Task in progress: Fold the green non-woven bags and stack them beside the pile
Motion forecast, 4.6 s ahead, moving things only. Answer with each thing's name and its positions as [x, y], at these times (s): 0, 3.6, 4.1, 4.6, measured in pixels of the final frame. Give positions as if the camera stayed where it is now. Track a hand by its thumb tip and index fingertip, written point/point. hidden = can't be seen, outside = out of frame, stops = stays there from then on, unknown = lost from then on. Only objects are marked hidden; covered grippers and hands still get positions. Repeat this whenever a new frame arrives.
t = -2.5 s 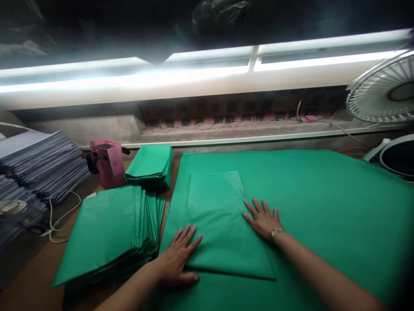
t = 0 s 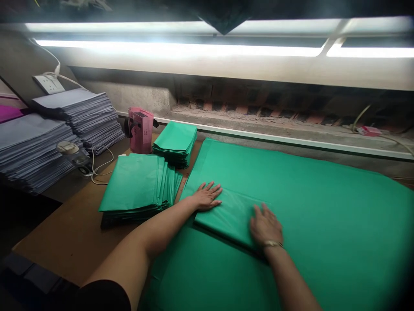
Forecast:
green non-woven bag: [304, 220] hidden [253, 222] [264, 228]

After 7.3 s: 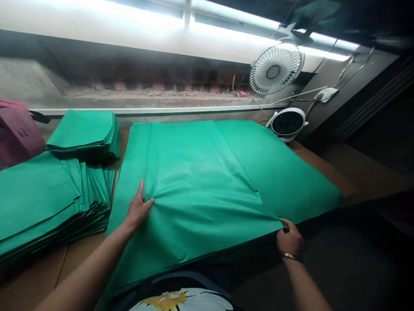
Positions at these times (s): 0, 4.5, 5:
green non-woven bag: [204, 186] [174, 173] [193, 189]
right hand: [280, 228]/[279, 218] [202, 130]/[208, 128] [269, 234]/[277, 226]

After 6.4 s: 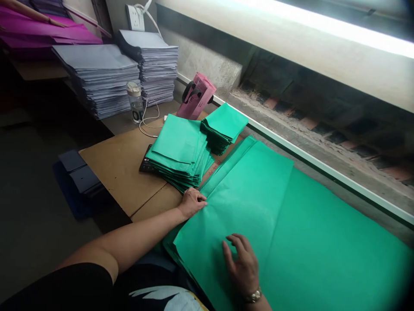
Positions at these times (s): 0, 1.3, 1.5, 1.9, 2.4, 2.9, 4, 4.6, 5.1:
green non-woven bag: [239, 212] [233, 224] [231, 223] [251, 241] [260, 216] [261, 215] [260, 212] [254, 206] [247, 248]
left hand: [206, 203]/[206, 201] [200, 203]/[206, 185] [202, 202]/[210, 181] [210, 223]/[223, 228] [225, 205]/[215, 209] [228, 206]/[227, 184] [225, 232]/[237, 204] [226, 198]/[237, 194] [212, 237]/[223, 234]
right hand: [224, 245]/[226, 238] outside/[239, 307] outside/[236, 295] [318, 292]/[305, 291] [311, 261]/[291, 263] [282, 263]/[280, 275] [257, 272]/[264, 254] [287, 193]/[293, 191] [283, 306]/[275, 283]

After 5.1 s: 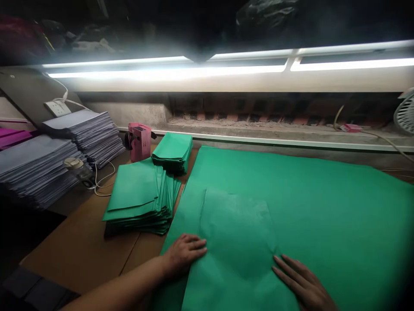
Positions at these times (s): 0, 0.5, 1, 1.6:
green non-woven bag: [236, 251] [235, 225] [234, 224] [237, 229]
left hand: [199, 263]/[208, 253] [208, 216]/[197, 223] [208, 203]/[208, 196] [216, 209]/[216, 196]
right hand: [291, 288]/[274, 268] [271, 241]/[280, 255] [271, 237]/[273, 248] [216, 210]/[217, 201]

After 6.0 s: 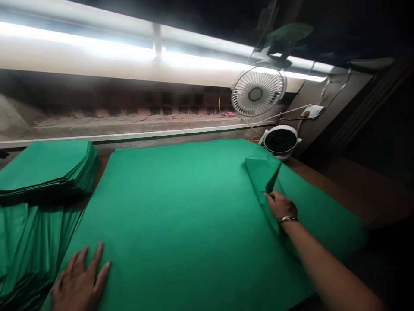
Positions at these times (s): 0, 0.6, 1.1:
green non-woven bag: [188, 220] [200, 229] [199, 228]
right hand: [266, 195]/[270, 200] [220, 202]/[229, 202] [216, 201]/[220, 204]

